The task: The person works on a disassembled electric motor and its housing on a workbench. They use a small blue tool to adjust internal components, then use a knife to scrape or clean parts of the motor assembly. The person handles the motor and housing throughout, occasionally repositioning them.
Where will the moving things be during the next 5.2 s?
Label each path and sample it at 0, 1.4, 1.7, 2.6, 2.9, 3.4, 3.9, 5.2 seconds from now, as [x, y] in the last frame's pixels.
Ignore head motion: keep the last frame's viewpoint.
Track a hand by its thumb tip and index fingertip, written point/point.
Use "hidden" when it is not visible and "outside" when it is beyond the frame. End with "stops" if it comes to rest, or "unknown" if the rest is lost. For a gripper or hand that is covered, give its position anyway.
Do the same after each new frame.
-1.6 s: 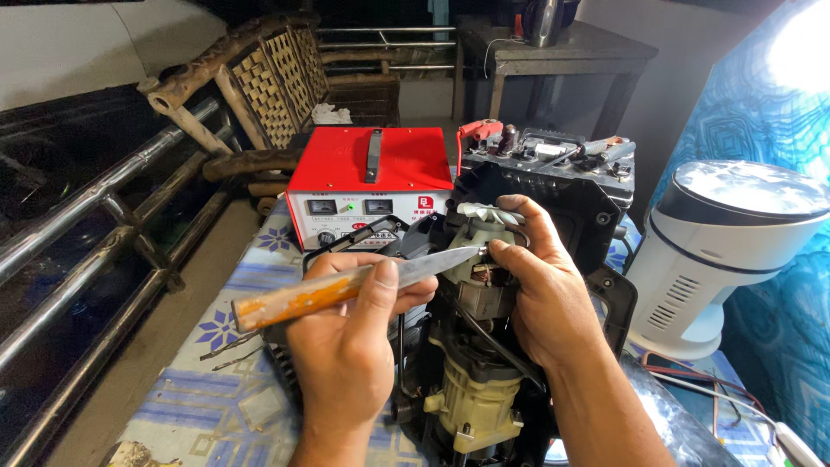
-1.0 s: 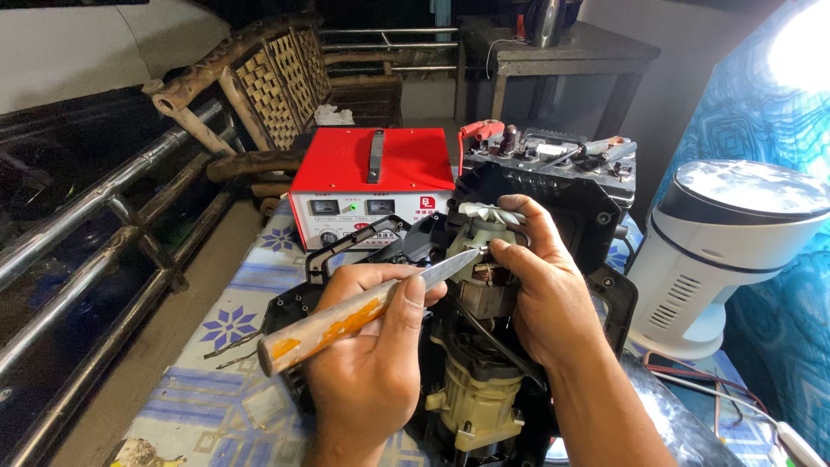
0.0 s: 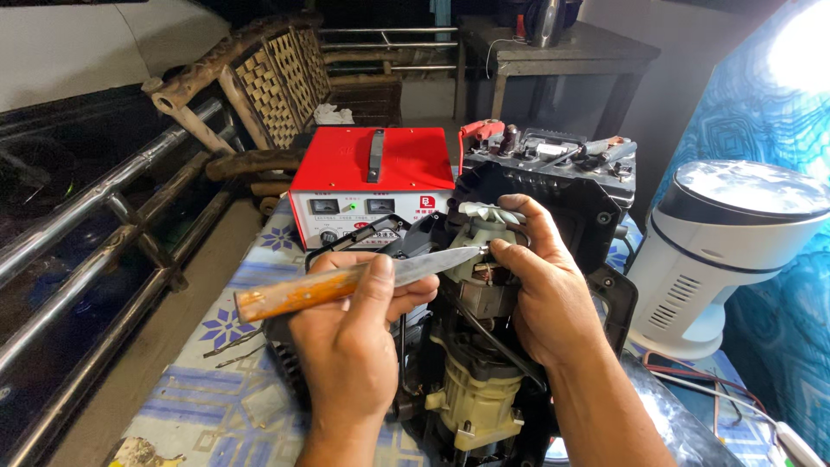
knife with orange wooden handle: [363, 279] [438, 350] [384, 298] [379, 280] [378, 280] [376, 278] [378, 276] [445, 241]
left hand: [377, 261]/[387, 266] [458, 316]/[456, 304] [418, 277]/[424, 281] [394, 261]/[402, 266] [387, 261]/[395, 267] [382, 261]/[393, 266] [378, 260]/[384, 258] [465, 238]/[469, 207]

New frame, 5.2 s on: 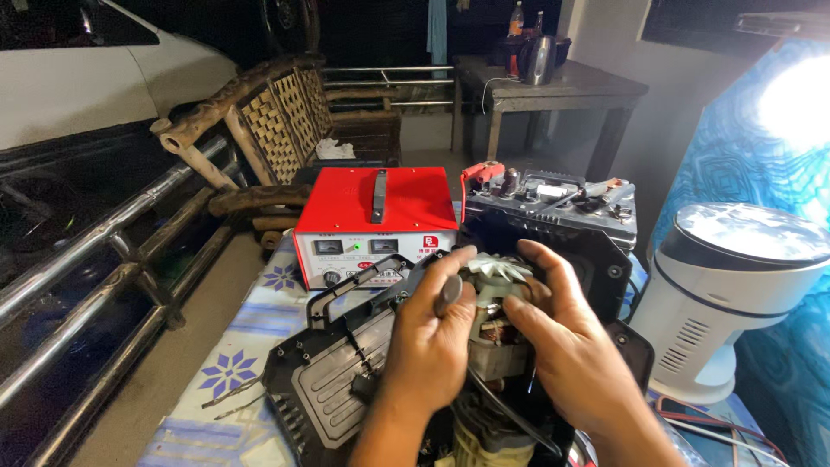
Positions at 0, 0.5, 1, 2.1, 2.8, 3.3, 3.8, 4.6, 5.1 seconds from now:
knife with orange wooden handle: [450, 293] [436, 305] [437, 298] [434, 297] [403, 295] [389, 264] [500, 341] [549, 375] [529, 354]
electric motor assembly with white fan: [495, 374] [495, 361] [492, 357] [489, 356] [491, 359] [496, 371] [508, 378] [488, 339] [483, 326]
left hand: [471, 291]/[474, 257] [465, 287]/[474, 265] [465, 282]/[473, 263] [459, 283]/[470, 262] [433, 278]/[436, 254] [428, 242]/[421, 248] [539, 343]/[515, 306] outside/[576, 344] [570, 462]/[545, 338]
right hand: [511, 301]/[515, 245] [516, 317]/[514, 297] [524, 309]/[520, 298] [521, 304]/[513, 282] [529, 291]/[515, 289] [526, 288]/[513, 293] [531, 286]/[518, 286] [534, 284]/[518, 279] [531, 287]/[512, 276]

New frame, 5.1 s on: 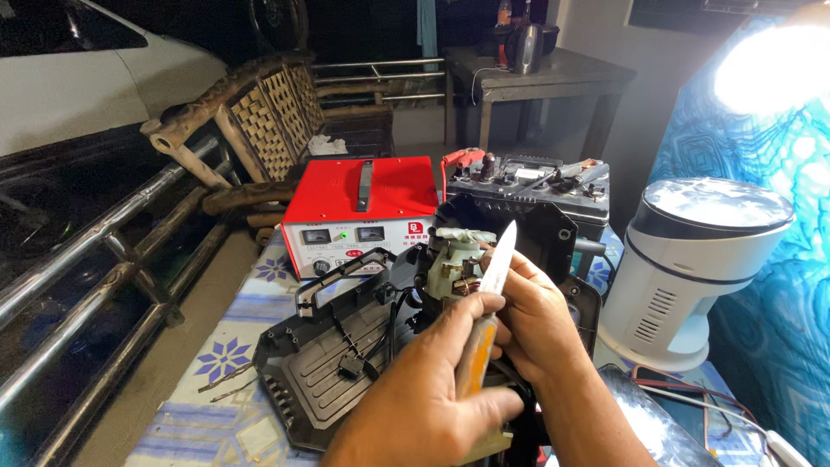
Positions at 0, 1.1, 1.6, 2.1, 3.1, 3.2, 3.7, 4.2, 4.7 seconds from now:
knife with orange wooden handle: [485, 318] [437, 299] [456, 304] [445, 306] [437, 307] [422, 294] [346, 299] [362, 303] [371, 304]
electric motor assembly with white fan: [454, 301] [471, 342] [473, 347] [473, 347] [474, 360] [474, 357] [471, 344] stops
left hand: [518, 408]/[501, 304] [431, 316]/[425, 300] [468, 318]/[457, 267] [451, 322]/[456, 266] [421, 279]/[461, 264] [401, 289]/[444, 253] [381, 259]/[391, 250] [398, 274]/[415, 293] [413, 287]/[423, 295]

